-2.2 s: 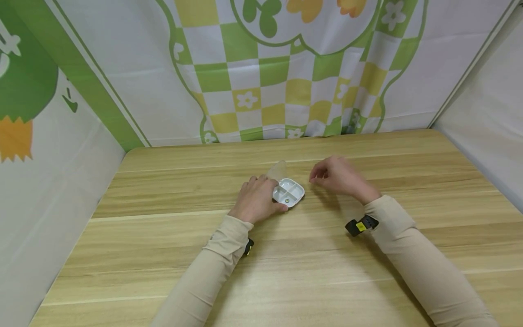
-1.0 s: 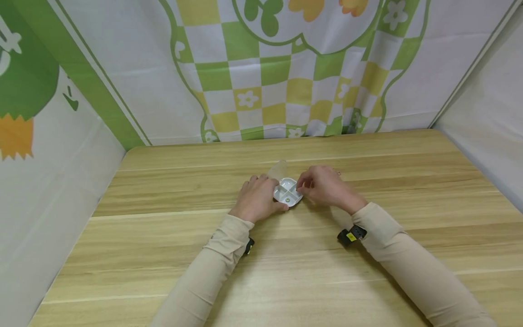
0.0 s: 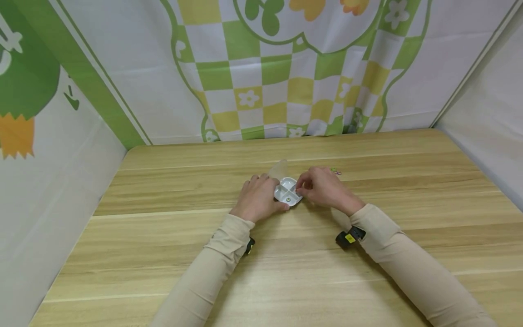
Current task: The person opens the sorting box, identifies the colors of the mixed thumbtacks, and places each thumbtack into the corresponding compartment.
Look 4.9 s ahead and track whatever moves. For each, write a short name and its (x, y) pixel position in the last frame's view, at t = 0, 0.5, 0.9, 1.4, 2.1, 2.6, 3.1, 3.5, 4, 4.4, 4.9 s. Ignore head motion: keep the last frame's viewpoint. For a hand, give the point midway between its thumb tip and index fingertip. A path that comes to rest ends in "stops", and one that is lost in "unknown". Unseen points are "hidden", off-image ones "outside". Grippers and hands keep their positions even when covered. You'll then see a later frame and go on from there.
right hand: (290, 190) (289, 189) (289, 190) (292, 185) (299, 180) (303, 176) (309, 172) (316, 167) (321, 168) (324, 170) (325, 171)

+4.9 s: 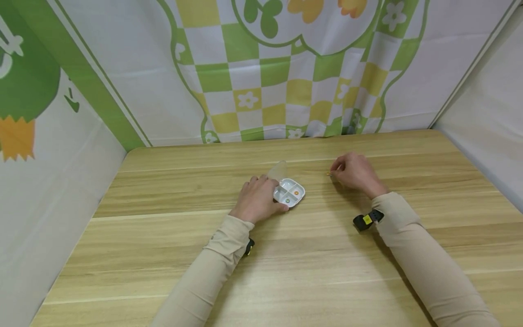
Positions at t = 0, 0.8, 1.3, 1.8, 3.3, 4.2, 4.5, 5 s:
green thumbtack: hidden hidden hidden (329, 172) (309, 180) (302, 184) stops
right hand: (324, 172) (323, 174) (323, 174) (321, 173) (303, 179) (296, 184) stops

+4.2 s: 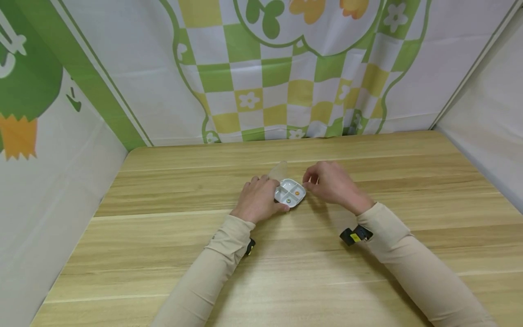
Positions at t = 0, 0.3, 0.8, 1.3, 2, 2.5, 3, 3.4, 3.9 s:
green thumbtack: (303, 184) (302, 185) (301, 187) (299, 189) (295, 192) (292, 196) (290, 199) stops
right hand: (297, 184) (295, 186) (294, 187) (292, 189) (288, 193) (286, 196) stops

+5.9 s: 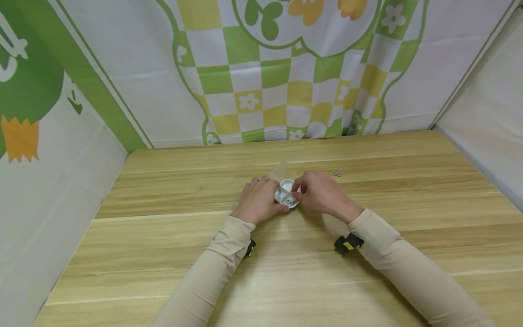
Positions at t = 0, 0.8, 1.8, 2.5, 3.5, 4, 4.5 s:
right hand: (286, 194) (300, 183) (316, 173) (321, 173) (322, 175) stops

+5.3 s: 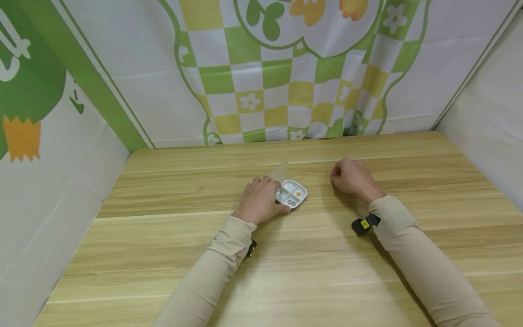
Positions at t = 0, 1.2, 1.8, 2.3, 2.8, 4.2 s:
orange thumbtack: (331, 178) (324, 174) (320, 176) (316, 179) (313, 181) (304, 190)
right hand: (324, 178) (318, 175) (314, 176) (310, 179) (307, 181) (297, 191)

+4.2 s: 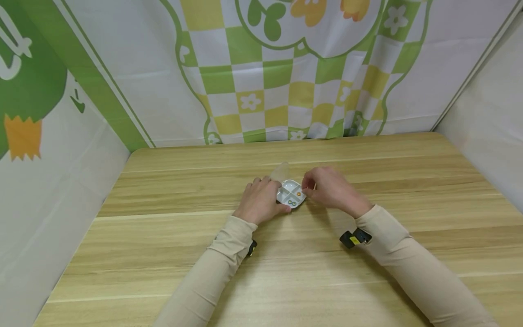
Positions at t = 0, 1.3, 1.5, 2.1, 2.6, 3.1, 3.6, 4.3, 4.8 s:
right hand: (297, 191) (295, 193) (295, 193) (295, 192) (295, 192) (295, 192) (297, 189) (303, 184) (306, 181)

